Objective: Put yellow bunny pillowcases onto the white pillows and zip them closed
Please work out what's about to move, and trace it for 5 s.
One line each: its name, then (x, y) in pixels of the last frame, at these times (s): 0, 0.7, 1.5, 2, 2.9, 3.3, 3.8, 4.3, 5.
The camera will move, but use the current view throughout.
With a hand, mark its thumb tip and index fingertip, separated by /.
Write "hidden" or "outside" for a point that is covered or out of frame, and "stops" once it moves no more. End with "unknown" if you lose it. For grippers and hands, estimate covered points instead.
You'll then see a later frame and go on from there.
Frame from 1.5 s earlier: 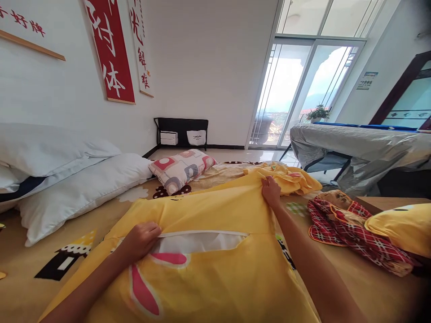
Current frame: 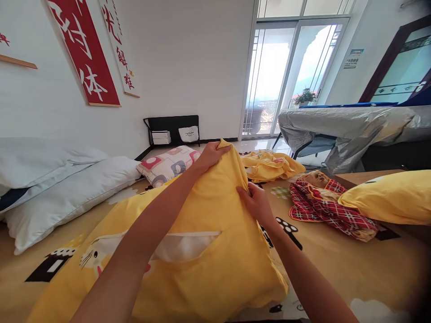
yellow bunny pillowcase with white pillow inside: (178, 247) (178, 246) (177, 254) (178, 251) (176, 247) (175, 245) (170, 246) (169, 242) (168, 253)
left hand: (235, 146)/(227, 153) (236, 145)/(224, 151) (237, 142)/(226, 149) (232, 144)/(218, 150) (228, 144)/(223, 149) (228, 145)/(217, 152) (223, 145)/(216, 151) (213, 143)/(209, 150) (201, 232)/(192, 236)
right hand: (236, 191)/(239, 193) (244, 201)/(245, 200) (232, 195)/(232, 190) (242, 192)/(249, 198) (236, 211)/(236, 208) (244, 217)/(247, 224) (240, 241)/(240, 240) (246, 241)/(245, 241) (251, 245)/(253, 243)

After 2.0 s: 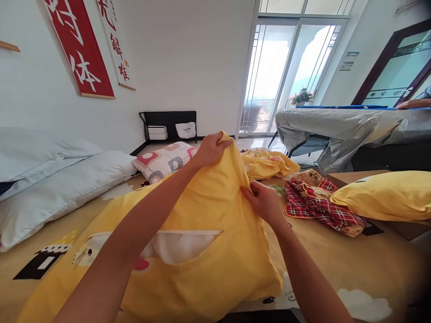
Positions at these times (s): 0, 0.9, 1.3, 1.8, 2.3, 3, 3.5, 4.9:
yellow bunny pillowcase with white pillow inside: (175, 247) (173, 243) (172, 240) (167, 242) (166, 237) (165, 248) stops
left hand: (232, 140)/(217, 145) (228, 140)/(222, 145) (228, 141)/(216, 148) (223, 141)/(215, 146) (212, 139)/(208, 146) (198, 227)/(189, 232) (185, 219)/(171, 226) (187, 223)/(174, 231)
right hand: (240, 188)/(247, 195) (234, 207)/(234, 204) (242, 213)/(243, 220) (236, 236)/(236, 235) (243, 237)/(241, 236) (247, 240)/(249, 238) (249, 236)/(246, 238) (250, 243)/(250, 250)

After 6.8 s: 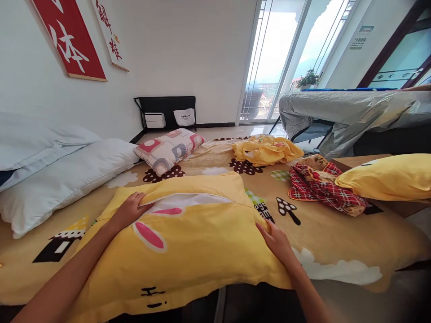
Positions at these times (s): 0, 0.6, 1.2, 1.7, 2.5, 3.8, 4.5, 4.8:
yellow bunny pillowcase with white pillow inside: (183, 233) (155, 218) (157, 219) (154, 222) (151, 226) (145, 225) stops
left hand: (152, 203)/(149, 198) (97, 200)/(100, 202) (111, 211)/(112, 212) (119, 228)/(112, 234) (230, 232)/(227, 235) unknown
right hand: (254, 223)/(257, 222) (228, 188)/(228, 186) (181, 205)/(185, 196) (215, 260)/(225, 248) (250, 239)/(243, 238) (254, 233)/(257, 240) (245, 219)/(234, 215) (239, 223)/(240, 224)

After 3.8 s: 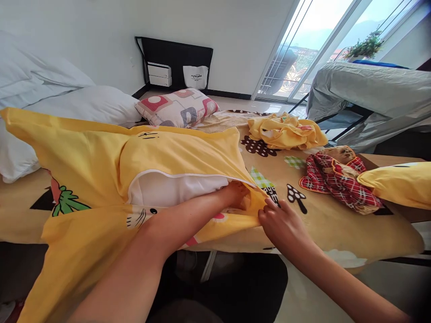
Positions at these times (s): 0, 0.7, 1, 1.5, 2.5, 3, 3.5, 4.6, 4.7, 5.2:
right hand: (265, 216)/(266, 223) (257, 201)/(244, 195) (247, 202)/(247, 204) (255, 199)/(255, 201) (261, 199)/(260, 202) (264, 198)/(265, 204) (267, 200)/(266, 208) (255, 193)/(251, 194) (255, 192)/(253, 196) (259, 193)/(260, 200)

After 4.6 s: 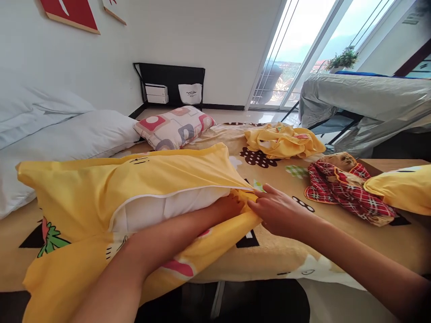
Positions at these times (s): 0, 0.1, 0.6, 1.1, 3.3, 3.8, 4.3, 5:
yellow bunny pillowcase with white pillow inside: (145, 214) (144, 215) (146, 216) (147, 219) (150, 222) (147, 223) (152, 220) (146, 223)
left hand: (243, 209)/(242, 203) (244, 209)/(242, 205) (252, 220)/(261, 220) (245, 211)/(253, 201) unknown
right hand: (261, 212)/(258, 214) (262, 211)/(260, 215) (266, 211)/(267, 220) (284, 221)/(290, 237) (296, 225)/(292, 237) (297, 231)/(295, 247) (280, 230)/(275, 238) (249, 195)/(254, 199)

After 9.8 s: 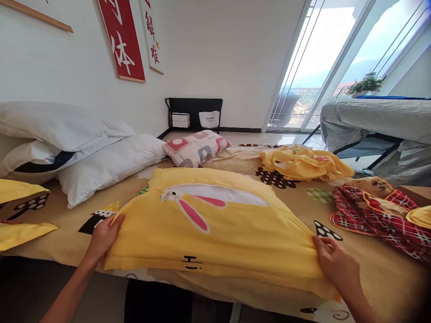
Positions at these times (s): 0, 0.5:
left hand: (127, 214)/(128, 216) (132, 221)/(128, 225)
right hand: (309, 236)/(312, 244) (294, 239)/(294, 246)

